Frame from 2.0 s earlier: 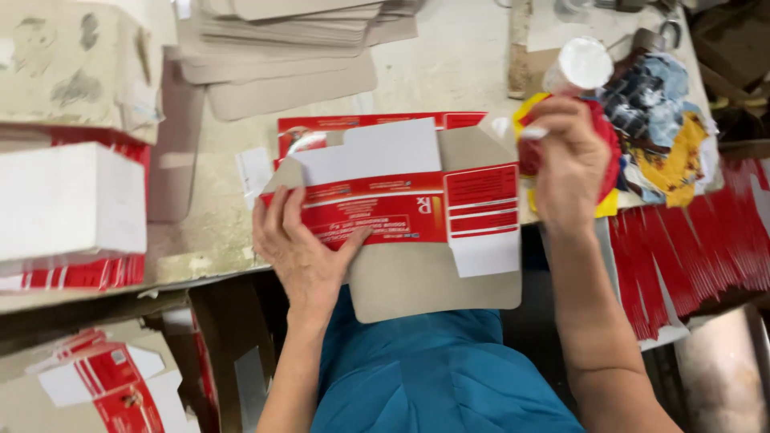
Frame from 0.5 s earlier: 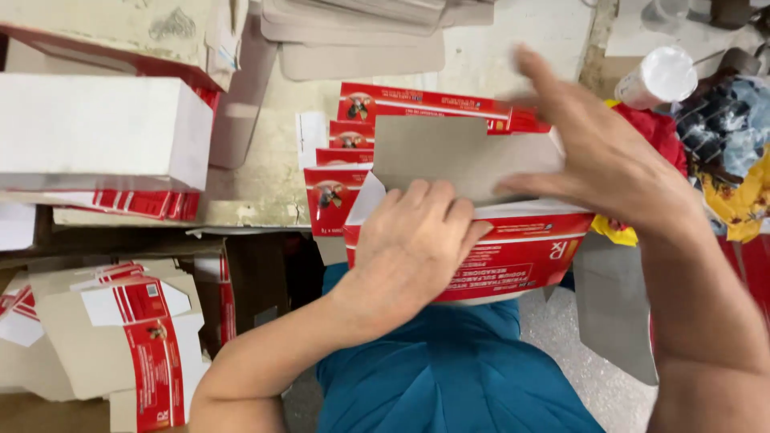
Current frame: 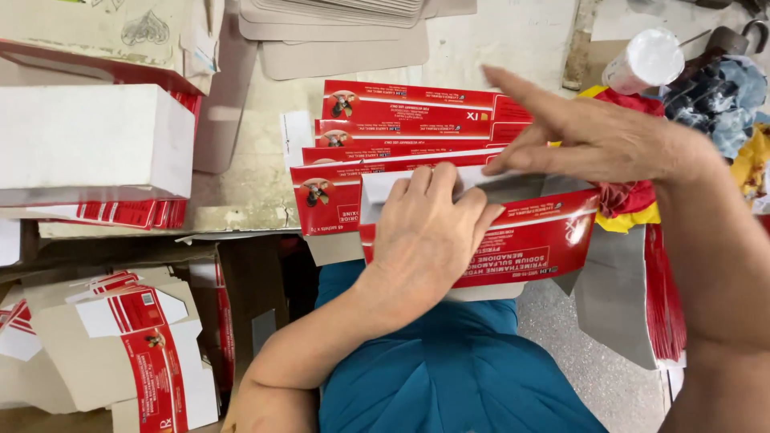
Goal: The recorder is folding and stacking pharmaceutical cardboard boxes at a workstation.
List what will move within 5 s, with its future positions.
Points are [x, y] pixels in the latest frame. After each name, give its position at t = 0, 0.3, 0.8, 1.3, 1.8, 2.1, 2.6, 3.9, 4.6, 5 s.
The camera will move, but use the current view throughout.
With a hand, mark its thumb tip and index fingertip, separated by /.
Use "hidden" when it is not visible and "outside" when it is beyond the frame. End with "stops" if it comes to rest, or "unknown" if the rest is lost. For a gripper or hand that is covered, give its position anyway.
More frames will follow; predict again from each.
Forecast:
red and white medicine carton: [481, 235] [414, 224] [414, 215] [414, 215] hidden hidden hidden hidden hidden hidden
red and white medicine carton: hidden hidden hidden outside [439, 165] [455, 161] [526, 191] [419, 198] [422, 195] [423, 187]
left hand: [491, 213]/[467, 208] [386, 181]/[375, 170] [439, 208]/[422, 138] [448, 206]/[427, 140] [429, 198]/[412, 139] [395, 182]/[374, 131] [358, 149]/[354, 122] [396, 212]/[323, 156] [395, 210]/[328, 164] [396, 205]/[335, 182]
right hand: [514, 168]/[496, 68] [515, 139]/[536, 79] [428, 60]/outside [376, 27]/outside [518, 162]/[557, 97] [597, 125]/[703, 48] [640, 130]/[703, 49] [532, 148]/[580, 90] [551, 131]/[543, 120] [367, 169]/[324, 143]

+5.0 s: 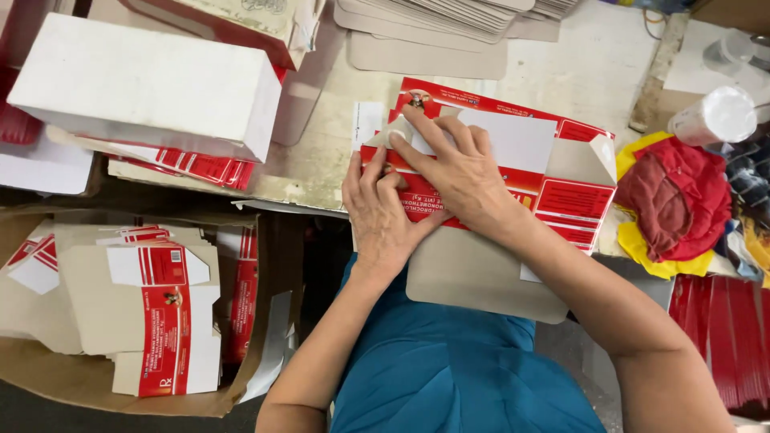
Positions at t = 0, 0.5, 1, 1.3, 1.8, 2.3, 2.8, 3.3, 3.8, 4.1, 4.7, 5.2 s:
red and white medicine carton: [487, 198] [511, 222] [511, 220] [508, 227] [538, 244] [523, 242] [458, 202] [458, 202] hidden hidden hidden hidden
red and white medicine carton: hidden hidden hidden hidden hidden hidden hidden outside [480, 150] [480, 157] [572, 219] [465, 196]
left hand: [449, 211]/[398, 178] [488, 153]/[538, 82] [500, 136]/[508, 104] [508, 174]/[516, 143] [548, 259]/[517, 256] [508, 217]/[492, 212] [487, 207]/[481, 136] [487, 203]/[476, 131] [481, 182]/[471, 110] [450, 165]/[439, 103] [414, 148]/[427, 111] [357, 147]/[386, 132]
right hand: [431, 171]/[399, 138] [616, 205]/[717, 175] [552, 218]/[641, 132] [545, 295]/[605, 174] [533, 185]/[517, 87] [609, 182]/[606, 93] [505, 102]/[528, 25] [477, 32]/outside [567, 182]/[599, 82] [613, 124]/[716, 54] [575, 181]/[646, 130] [529, 183]/[616, 125]

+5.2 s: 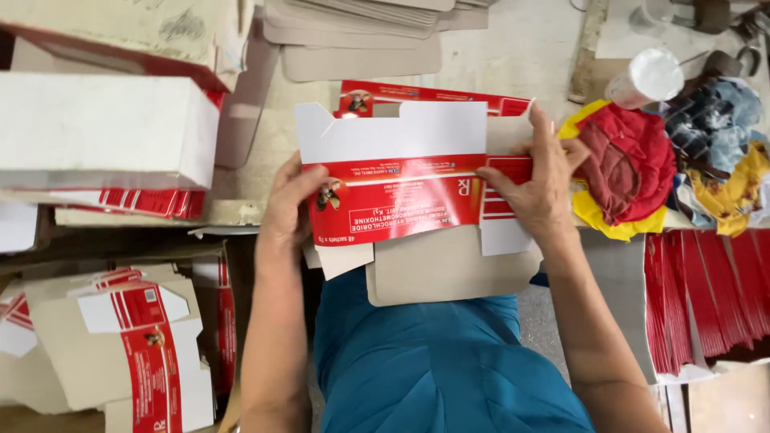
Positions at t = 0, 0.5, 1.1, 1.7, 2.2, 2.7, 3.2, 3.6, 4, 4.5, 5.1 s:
red and white medicine carton: [421, 195] [442, 195] [438, 201] [436, 200] [434, 198] [437, 194] [428, 204] [445, 204] [449, 223] [468, 238] [407, 203]
left hand: [304, 162]/[334, 142] [408, 216]/[345, 149] [406, 217]/[349, 154] [404, 214]/[347, 151] [402, 209]/[347, 172] [406, 210]/[356, 186] [402, 216]/[352, 186] [452, 136]/[454, 70] [460, 226]/[441, 219] [490, 204]/[471, 197] [407, 201]/[384, 112]
right hand: [483, 171]/[552, 105] [504, 176]/[585, 99] [683, 115]/[674, 87] [596, 152]/[570, 137] [656, 112]/[648, 78] [393, 167]/[357, 148] [514, 163]/[525, 114] [521, 206]/[636, 82] [480, 198]/[486, 74] [481, 178]/[445, 91] [459, 113]/[470, 55]

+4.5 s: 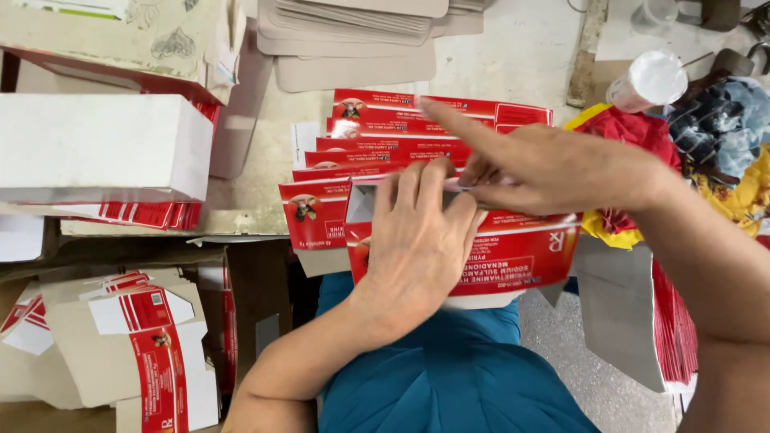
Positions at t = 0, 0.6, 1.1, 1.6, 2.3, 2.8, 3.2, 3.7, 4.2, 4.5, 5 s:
red and white medicine carton: [463, 247] [406, 208] hidden hidden hidden hidden hidden hidden hidden hidden hidden
stack of folded red cartons: [403, 144] [403, 144] [400, 232] [387, 147] [444, 151] [417, 127] [389, 119] [465, 145] [443, 128] [442, 131] [445, 141]
left hand: [483, 213]/[465, 205] [406, 206]/[381, 118] [409, 237]/[390, 158] [410, 203]/[387, 103] [432, 177]/[392, 157] [306, 196]/[276, 64] [324, 192]/[181, 67] [341, 185]/[300, 160] [341, 193]/[234, 115] [343, 195]/[264, 156] [355, 200]/[258, 97]
right hand: [477, 184]/[439, 97] [457, 116]/[466, 59] [444, 224]/[420, 112] [482, 187]/[475, 33] [498, 85]/[478, 25] [535, 142]/outside [537, 140]/outside [584, 159]/outside [585, 133]/[731, 54] [603, 142]/[637, 114] [604, 154]/[632, 133]

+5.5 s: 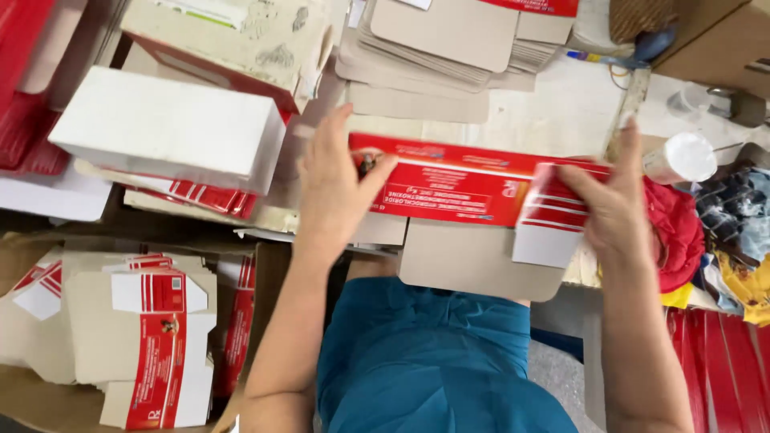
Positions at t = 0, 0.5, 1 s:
left hand: [392, 163]/[347, 99] [473, 189]/[465, 153] [471, 201]/[463, 162]
right hand: [570, 168]/[633, 114] [490, 87]/[537, 9] [470, 53]/outside

